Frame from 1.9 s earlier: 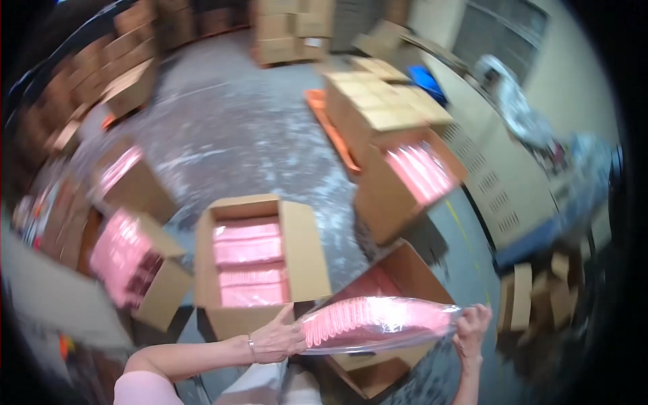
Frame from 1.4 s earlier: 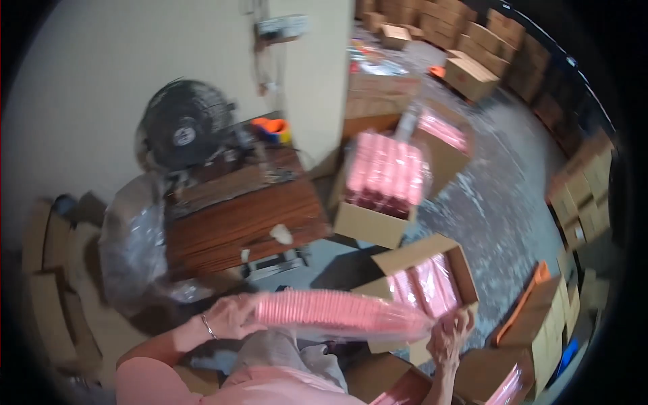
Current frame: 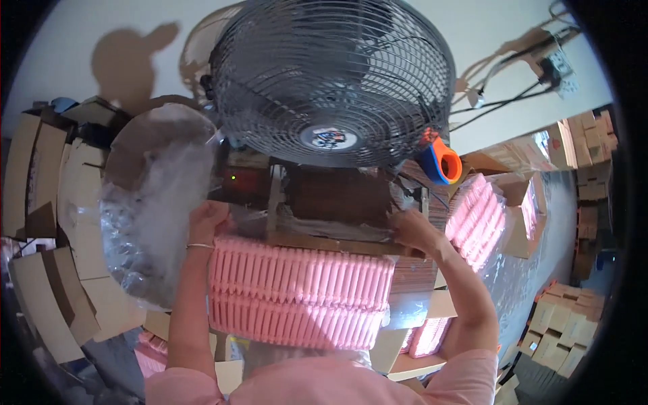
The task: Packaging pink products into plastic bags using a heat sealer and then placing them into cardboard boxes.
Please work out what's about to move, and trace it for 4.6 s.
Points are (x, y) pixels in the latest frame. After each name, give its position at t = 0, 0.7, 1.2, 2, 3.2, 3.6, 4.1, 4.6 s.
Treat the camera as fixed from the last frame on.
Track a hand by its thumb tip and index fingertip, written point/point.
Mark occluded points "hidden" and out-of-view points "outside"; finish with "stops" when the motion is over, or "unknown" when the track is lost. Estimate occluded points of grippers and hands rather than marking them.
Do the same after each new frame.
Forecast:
clear bag of pink products: (299, 294) (359, 304) (343, 293) (394, 365) (419, 339) stops
clear bag of pink products: hidden hidden hidden hidden (325, 364) outside (372, 362) (299, 296)
heat sealer press bar: (334, 244) (354, 243) stops
left hand: (223, 209)/(223, 210) (304, 291)/(291, 262) (104, 222)/(84, 207) (424, 349)/(421, 338) (353, 375)/(355, 374) outside outside/(356, 404) (238, 247)/(229, 244)
right hand: (397, 236)/(394, 231) (460, 222)/(456, 227) (445, 282)/(462, 272) outside (305, 387)/(305, 386) outside outside (395, 269)/(403, 265)

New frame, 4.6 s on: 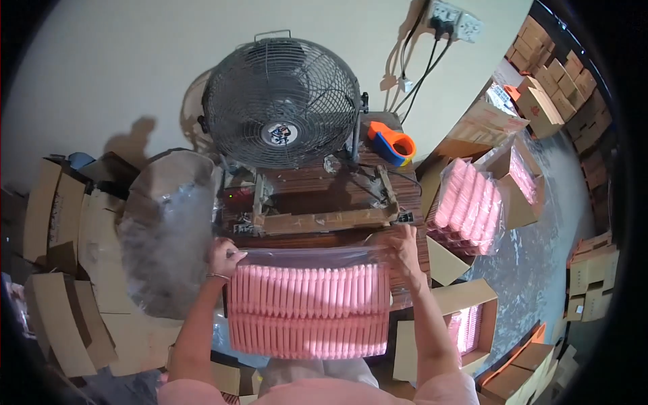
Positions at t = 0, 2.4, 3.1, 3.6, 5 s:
clear bag of pink products: (455, 334) (455, 334) (448, 337) (442, 340) (442, 339)
clear bag of pink products: (308, 307) (334, 284) (460, 342) (471, 331) (471, 331)
left hand: (240, 252)/(232, 249) (200, 262)/(197, 255) (476, 324)/(488, 308) (425, 345)/(438, 344) outside
right hand: (382, 249)/(388, 242) (410, 272)/(413, 263) (474, 380)/(475, 380) outside outside

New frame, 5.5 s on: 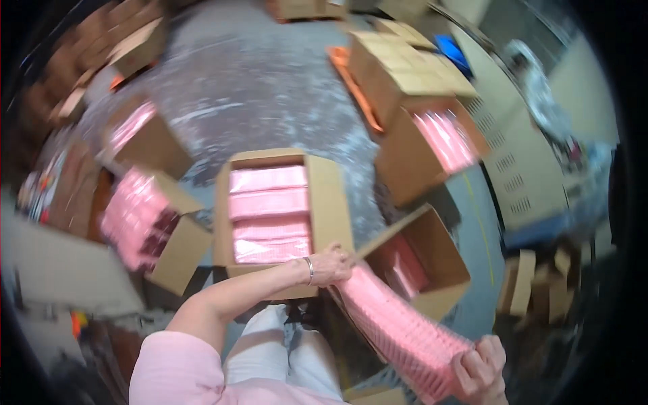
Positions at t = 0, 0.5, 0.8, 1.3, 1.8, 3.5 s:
clear bag of pink products: (400, 334) (238, 330) (184, 382) (210, 390) (195, 394) (181, 368)
left hand: (334, 283)/(341, 281) outside outside outside outside outside
right hand: (455, 369)/(458, 365) (283, 322)/(268, 325) (124, 349)/(118, 351) (124, 344)/(121, 341) (101, 359)/(100, 362) (121, 348)/(122, 336)

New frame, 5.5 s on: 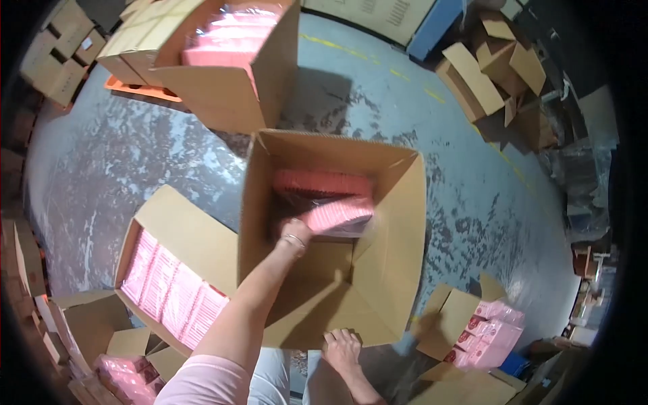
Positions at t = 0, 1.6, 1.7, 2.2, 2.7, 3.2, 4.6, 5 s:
clear bag of pink products: (334, 216) outside outside outside outside outside outside outside
tall cardboard box with upright flaps: (332, 238) hidden hidden hidden hidden hidden (258, 344) (258, 344)
left hand: (305, 235)/(305, 233) outside outside outside outside outside outside outside
right hand: (320, 350)/(325, 335) outside outside outside outside outside outside outside/(188, 399)

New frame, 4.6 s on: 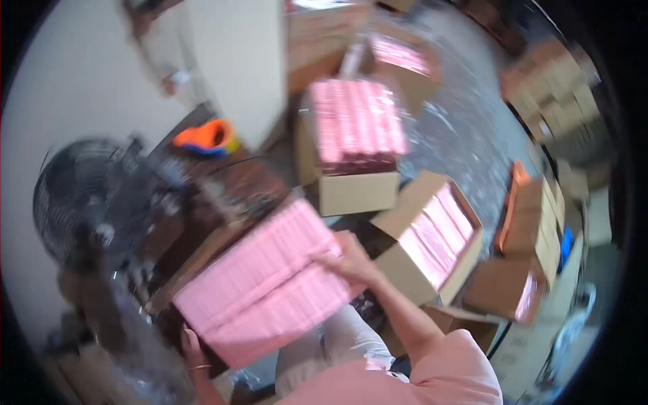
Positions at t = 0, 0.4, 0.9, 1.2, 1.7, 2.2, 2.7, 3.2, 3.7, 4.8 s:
clear bag of pink products: (265, 283) (367, 266) (461, 221) stops
clear bag of pink products: hidden (437, 342) (437, 342) (437, 342) (444, 336) (483, 356) (443, 359) (252, 358) (220, 320) (217, 316)
tall cardboard box with upright flaps: (461, 329) (461, 329) (459, 353) (422, 355) (422, 336) (441, 348) stops
left hand: (184, 327)/(170, 323) (337, 262)/(327, 246) (456, 334)/(464, 328) (432, 330)/(442, 334) (441, 324)/(442, 323) (473, 368)/(475, 369) outside/(409, 401) (179, 338)/(173, 339) (156, 305)/(160, 308) (198, 339)/(184, 332)
right hand: (321, 255)/(320, 247) (439, 295)/(447, 279) (443, 340)/(444, 339) (389, 373)/(396, 372) (391, 372)/(395, 371) (466, 368)/(475, 363) (476, 320)/(474, 321) (291, 252)/(291, 249) (261, 201)/(260, 195) (214, 175)/(205, 172)

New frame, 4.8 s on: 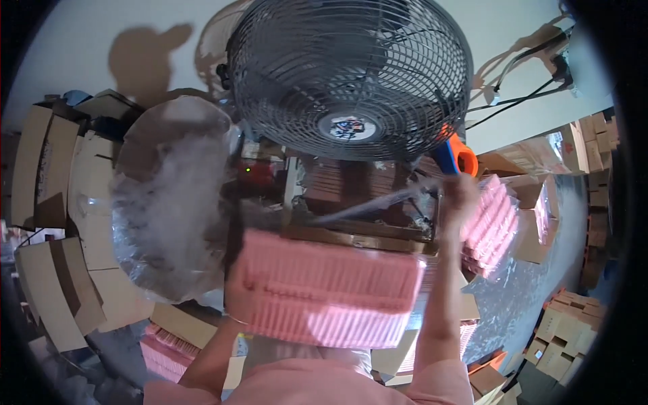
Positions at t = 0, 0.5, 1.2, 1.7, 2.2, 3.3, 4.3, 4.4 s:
clear bag of pink products: (329, 291) (379, 306) (419, 332) (431, 359) (438, 356) (492, 377) stops
cardboard box with spread flaps: (425, 342) (425, 342) (425, 342) (425, 342) (431, 342) (438, 346) (479, 347) (486, 349)
clear plastic offcut strip: (375, 204) (289, 290) hidden hidden hidden hidden hidden hidden
left hand: (261, 277)/(248, 255) (289, 299)/(297, 289) (309, 268)/(308, 251) (414, 329)/(427, 314) (406, 324)/(420, 310) (428, 305)/(435, 293) (483, 325)/(487, 318) (468, 341)/(473, 338)
right hand: (443, 192)/(445, 184) (302, 311)/(287, 299) (409, 339)/(429, 319) (411, 378)/(415, 380) (433, 356)/(431, 364) (392, 371)/(385, 380) (456, 374)/(455, 379) (434, 391)/(434, 401)

